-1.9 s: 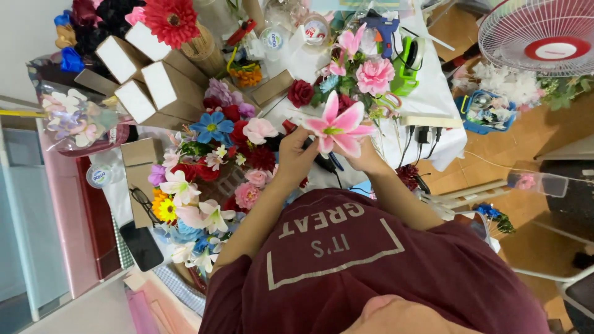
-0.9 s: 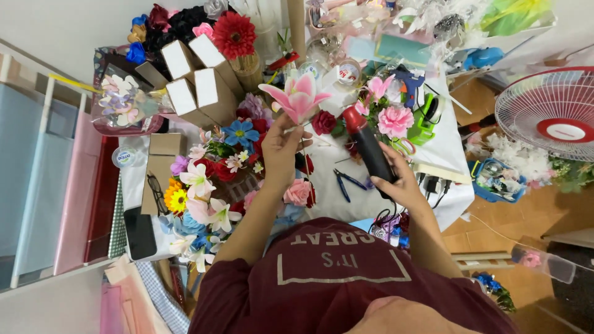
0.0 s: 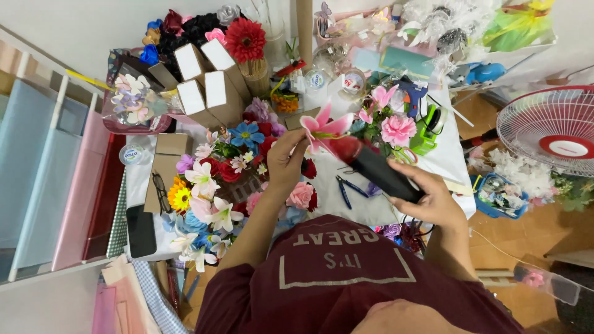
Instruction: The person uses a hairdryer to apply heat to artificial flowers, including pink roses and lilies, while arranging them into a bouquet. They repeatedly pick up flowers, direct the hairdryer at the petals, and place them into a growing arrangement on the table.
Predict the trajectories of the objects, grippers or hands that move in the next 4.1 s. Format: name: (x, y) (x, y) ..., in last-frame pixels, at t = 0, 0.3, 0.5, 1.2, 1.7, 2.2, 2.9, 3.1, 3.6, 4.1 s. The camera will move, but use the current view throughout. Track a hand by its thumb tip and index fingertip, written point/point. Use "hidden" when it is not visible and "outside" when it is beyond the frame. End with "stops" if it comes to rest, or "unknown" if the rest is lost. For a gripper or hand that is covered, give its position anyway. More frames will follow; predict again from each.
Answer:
pink artificial lily: (321, 131) (318, 130) (323, 140) (327, 151) (335, 169) (299, 130) (313, 132) (313, 132) (311, 133) (307, 134)
black hairdryer with red nozzle: (377, 170) (387, 165) (395, 157) (397, 160) (384, 167) (402, 161) (376, 158) (374, 157) (369, 161) (375, 163)
left hand: (306, 139)/(308, 128) (303, 141)/(305, 131) (305, 145)/(310, 135) (311, 156)/(322, 146) (314, 166)/(327, 150) (304, 157)/(302, 150) (308, 158)/(310, 143) (308, 158)/(313, 143) (308, 156)/(312, 149) (303, 155)/(309, 149)
right hand: (391, 199)/(390, 164) (400, 197)/(403, 160) (405, 191)/(409, 155) (408, 191)/(410, 155) (404, 194)/(399, 163) (409, 194)/(415, 157) (382, 188)/(386, 153) (382, 188)/(386, 153) (377, 192)/(381, 158) (387, 196)/(392, 160)

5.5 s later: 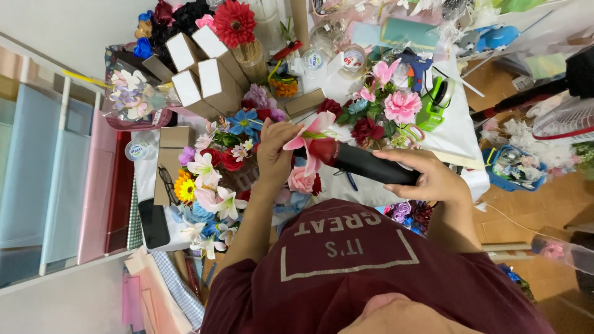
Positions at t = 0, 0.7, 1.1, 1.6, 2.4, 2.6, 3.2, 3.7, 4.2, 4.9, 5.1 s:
pink artificial lily: (309, 135) (312, 134) (304, 128) (318, 137) (316, 140) (321, 143) (325, 143) (322, 135) (321, 131) (331, 144) (334, 146)
black hairdryer with red nozzle: (363, 163) (361, 163) (380, 151) (372, 165) (388, 166) (375, 166) (371, 164) (376, 159) (379, 161) (385, 157) (383, 157)
left hand: (296, 135)/(301, 127) (298, 136)/(303, 126) (293, 135)/(295, 128) (294, 136)/(301, 130) (290, 136)/(298, 133) (297, 137)/(306, 134) (302, 140)/(313, 134) (302, 134)/(308, 127) (301, 136)/(307, 132) (308, 143)/(313, 138) (310, 145)/(317, 140)
right hand: (387, 186)/(377, 155) (386, 186)/(374, 156) (401, 181)/(396, 144) (397, 187)/(387, 156) (412, 190)/(399, 158) (400, 187)/(387, 156) (395, 186)/(381, 156) (400, 183)/(388, 153) (402, 185)/(391, 153) (406, 183)/(398, 149) (405, 183)/(394, 150)

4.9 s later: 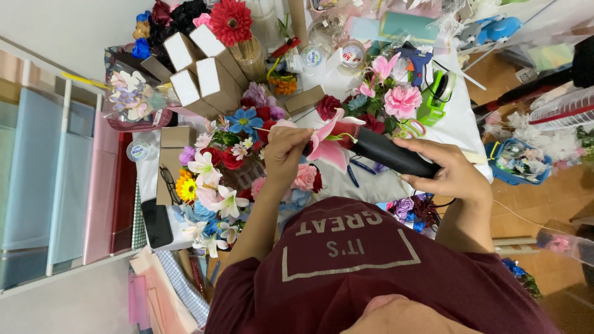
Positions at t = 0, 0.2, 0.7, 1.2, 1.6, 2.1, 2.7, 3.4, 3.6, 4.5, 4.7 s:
pink artificial lily: (329, 138) (333, 140) (333, 141) (331, 136) (331, 136) (328, 134) (332, 133) (331, 130) (321, 131) (328, 121) (331, 126)
black hairdryer with red nozzle: (384, 150) (382, 151) (381, 153) (383, 148) (381, 148) (385, 147) (389, 148) (391, 141) (400, 141) (380, 154) (376, 152)
right hand: (406, 176)/(397, 142) (404, 177)/(393, 143) (403, 178)/(391, 144) (406, 173)/(394, 139) (402, 172)/(391, 138) (408, 171)/(396, 138) (412, 172)/(400, 139) (414, 168)/(405, 134) (423, 170)/(415, 136) (406, 176)/(391, 146) (400, 175)/(387, 144)

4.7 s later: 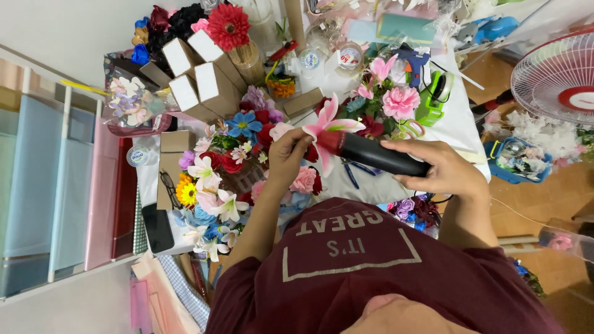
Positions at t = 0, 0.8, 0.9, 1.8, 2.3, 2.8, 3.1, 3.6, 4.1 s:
pink artificial lily: (329, 129) (328, 124) (325, 129) (322, 139) (314, 129) (305, 130) (298, 126) (297, 122) (318, 131)
black hairdryer with red nozzle: (374, 154) (373, 152) (370, 155) (371, 159) (375, 151) (376, 153) (384, 147) (387, 146) (368, 165)
left hand: (306, 137)/(311, 133) (313, 141)/(316, 132) (313, 142)/(314, 134) (315, 146)/(312, 138) (306, 137)/(307, 129) (299, 138)/(300, 132) (291, 136)/(292, 126) (289, 137)/(292, 127) (301, 139)/(303, 134)
right hand: (399, 176)/(385, 146) (396, 176)/(385, 145) (395, 178)/(383, 148) (397, 181)/(381, 150) (399, 176)/(388, 143) (398, 178)/(387, 145) (405, 175)/(399, 140) (407, 175)/(401, 139) (397, 185)/(381, 158)

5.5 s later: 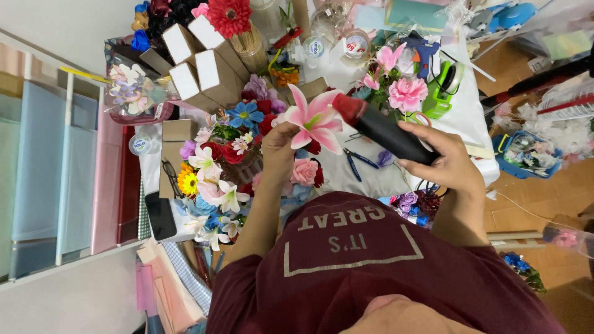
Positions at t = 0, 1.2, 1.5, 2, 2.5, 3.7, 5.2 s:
pink artificial lily: (313, 120) (268, 120) (273, 149) (262, 154) (267, 163) (281, 172) (254, 149)
black hairdryer with red nozzle: (385, 130) (361, 136) (335, 175) (327, 182) (324, 170) (327, 172) (336, 193)
left hand: (302, 135)/(297, 125) (270, 146)/(268, 140) (259, 157)/(258, 150) (249, 158)/(243, 148) (251, 159)/(251, 154) (271, 182)/(272, 177) (251, 165)/(248, 156)
right hand: (403, 162)/(402, 126) (371, 174)/(377, 132) (355, 200)/(351, 167) (350, 208)/(344, 178) (344, 201)/(340, 169) (350, 201)/(342, 169) (361, 222)/(352, 189)

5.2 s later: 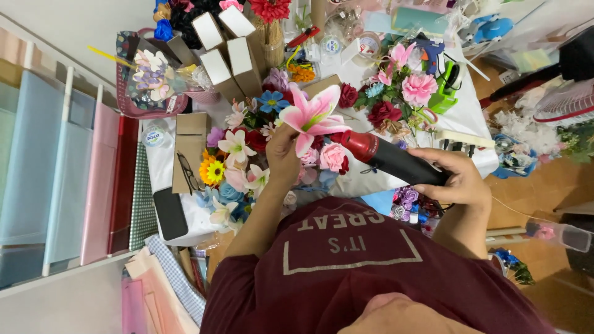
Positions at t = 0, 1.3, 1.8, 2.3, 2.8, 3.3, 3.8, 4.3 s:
pink artificial lily: (311, 118) (322, 137) (327, 135) (328, 125) (326, 132) (325, 133) (318, 124) (320, 121)
black hairdryer with red nozzle: (392, 160) (396, 145) (390, 136) (381, 159) (407, 143) (400, 126) (403, 127) (403, 132)
left hand: (306, 135)/(305, 125) (314, 148)/(318, 138) (310, 142)/(315, 140) (312, 140)/(318, 132) (311, 141)/(320, 133) (306, 140)/(316, 132) (303, 134)/(310, 125) (305, 135)/(309, 133)
right hand: (417, 186)/(411, 153) (414, 174)/(412, 139) (409, 166)/(407, 131) (406, 181)/(396, 150) (425, 175)/(427, 138) (415, 161)/(417, 124) (416, 160)/(421, 125) (418, 163)/(421, 129)

